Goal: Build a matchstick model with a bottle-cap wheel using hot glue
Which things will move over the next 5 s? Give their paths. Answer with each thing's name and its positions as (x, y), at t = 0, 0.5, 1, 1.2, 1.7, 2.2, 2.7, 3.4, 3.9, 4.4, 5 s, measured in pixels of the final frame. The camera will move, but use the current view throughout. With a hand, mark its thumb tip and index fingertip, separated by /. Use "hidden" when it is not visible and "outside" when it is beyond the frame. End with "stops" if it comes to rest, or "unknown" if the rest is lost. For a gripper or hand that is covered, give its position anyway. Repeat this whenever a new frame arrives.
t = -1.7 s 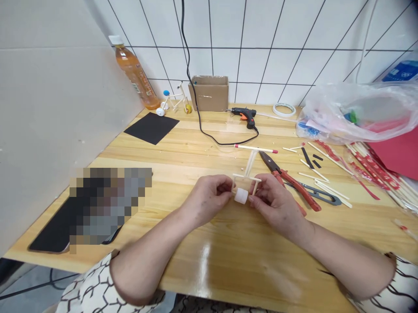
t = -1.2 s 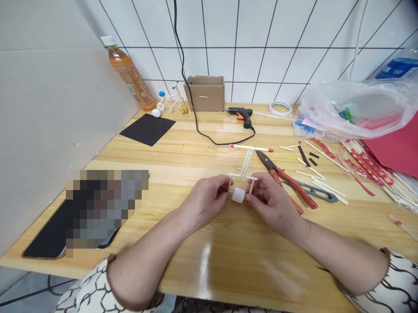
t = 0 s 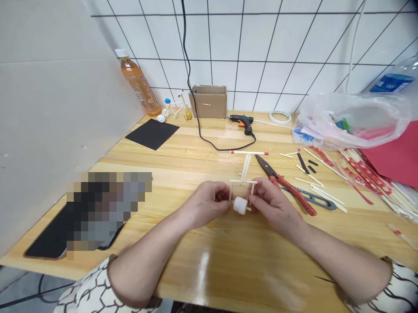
white bottle-cap wheel with axle: (240, 205) (246, 218) (242, 211) (238, 203) (234, 207) (235, 208) (234, 207) (234, 206) (233, 204) (236, 198) (261, 179)
left hand: (229, 205)/(234, 206) (227, 205)/(231, 203) (223, 203)/(227, 198) (225, 202)/(228, 202) (229, 201)/(227, 208) (230, 200)/(226, 210) (234, 201)/(229, 213) (230, 200)/(228, 212) (229, 197)/(226, 213) (230, 191)/(229, 207) (245, 188)/(249, 177)
right hand: (250, 195)/(250, 195) (252, 208)/(252, 195) (245, 219)/(237, 213) (239, 212)/(236, 208) (234, 213)/(236, 214) (234, 214)/(236, 215) (233, 213)/(235, 212) (232, 213)/(236, 213) (231, 210)/(235, 210) (237, 204)/(234, 204) (259, 183)/(248, 181)

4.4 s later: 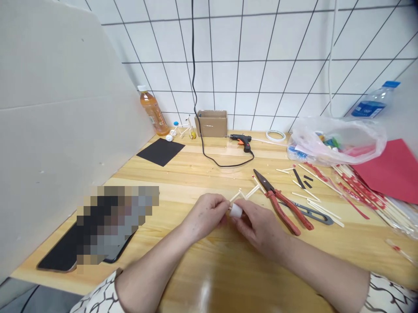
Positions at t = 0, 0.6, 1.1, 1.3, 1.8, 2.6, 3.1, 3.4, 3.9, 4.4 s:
wooden stick fork frame with T handle: (246, 197) (244, 190) (270, 176) (279, 172) (263, 179) (260, 194) (256, 193) (255, 194) (253, 195) (258, 197)
white bottle-cap wheel with axle: (236, 211) (254, 192) (287, 178) (295, 174) (274, 181) (259, 165) (260, 166) (261, 168) (262, 169) (262, 171)
left hand: (230, 204)/(230, 219) (241, 199)/(245, 190) (266, 184)/(270, 175) (283, 184)/(284, 155) (277, 192)/(282, 172) (270, 177)/(264, 158) (271, 177)/(263, 158) (272, 179)/(264, 159) stops
right hand: (237, 217)/(234, 217) (253, 195)/(245, 194) (289, 183)/(266, 174) (294, 176)/(269, 172) (272, 185)/(257, 178) (277, 172)/(265, 160) (274, 173)/(260, 158) (273, 173)/(255, 158) (272, 174)/(252, 158) (265, 179)/(249, 166)

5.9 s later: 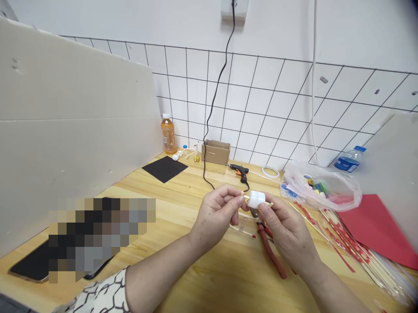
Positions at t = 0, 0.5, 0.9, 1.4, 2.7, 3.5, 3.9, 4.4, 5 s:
wooden stick fork frame with T handle: (243, 226) (243, 227) (242, 227) (244, 216) (243, 195) (233, 196) (237, 202) (234, 199) (234, 195)
white bottle-cap wheel with axle: (257, 199) (256, 199) (256, 199) (256, 199) (236, 216) (225, 221) (228, 226) (229, 222) (232, 218)
left hand: (244, 197)/(243, 199) (245, 198)/(245, 198) (245, 197)/(244, 198) (248, 196)/(247, 196) (233, 186)/(241, 203) (230, 191)/(230, 196) (235, 196)/(237, 201) (232, 195)/(233, 198) (232, 194)/(235, 199)
right hand: (260, 205)/(248, 198) (259, 206)/(248, 198) (258, 205)/(248, 197) (257, 207)/(249, 193) (241, 223)/(235, 205) (251, 212)/(247, 197) (240, 206)/(236, 208) (241, 209)/(237, 217) (240, 211)/(237, 216)

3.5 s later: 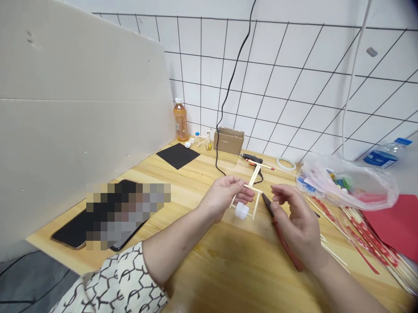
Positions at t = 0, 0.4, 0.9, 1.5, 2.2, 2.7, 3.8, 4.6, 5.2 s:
wooden stick fork frame with T handle: (251, 186) (255, 193) (252, 189) (252, 186) (259, 182) (260, 181) (259, 179) stops
white bottle-cap wheel with axle: (242, 211) (246, 216) (245, 213) (249, 209) (256, 204) (257, 204) stops
left hand: (248, 181)/(248, 186) (254, 186)/(255, 192) (249, 185)/(250, 189) (249, 184)/(251, 190) (256, 196)/(257, 198) (256, 198)/(255, 196) (256, 198)/(248, 198) stops
right hand: (272, 205)/(268, 189) (259, 197)/(253, 199) (259, 200)/(253, 208) (258, 203)/(254, 207) (263, 199)/(260, 202) (265, 199)/(262, 201) stops

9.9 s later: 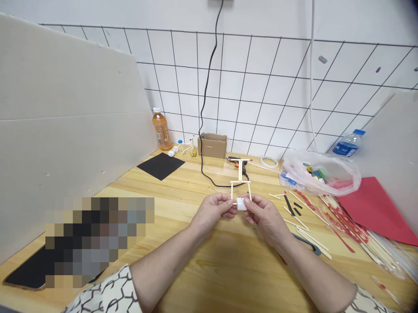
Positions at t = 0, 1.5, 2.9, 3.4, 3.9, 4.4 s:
wooden stick fork frame with T handle: (240, 181) (238, 183) (239, 183) (239, 183) (236, 186) (229, 195)
white bottle-cap wheel with axle: (242, 204) (239, 207) (239, 207) (239, 207) (236, 210) (229, 221)
left hand: (240, 201)/(234, 204) (243, 205)/(239, 202) (244, 205)/(239, 202) (242, 202)/(239, 202) (235, 199)/(236, 205) (228, 206)/(228, 210)
right hand: (244, 199)/(241, 201) (246, 197)/(241, 200) (246, 197)/(241, 201) (245, 197)/(240, 201) (242, 201)/(239, 204) (234, 210)/(232, 216)

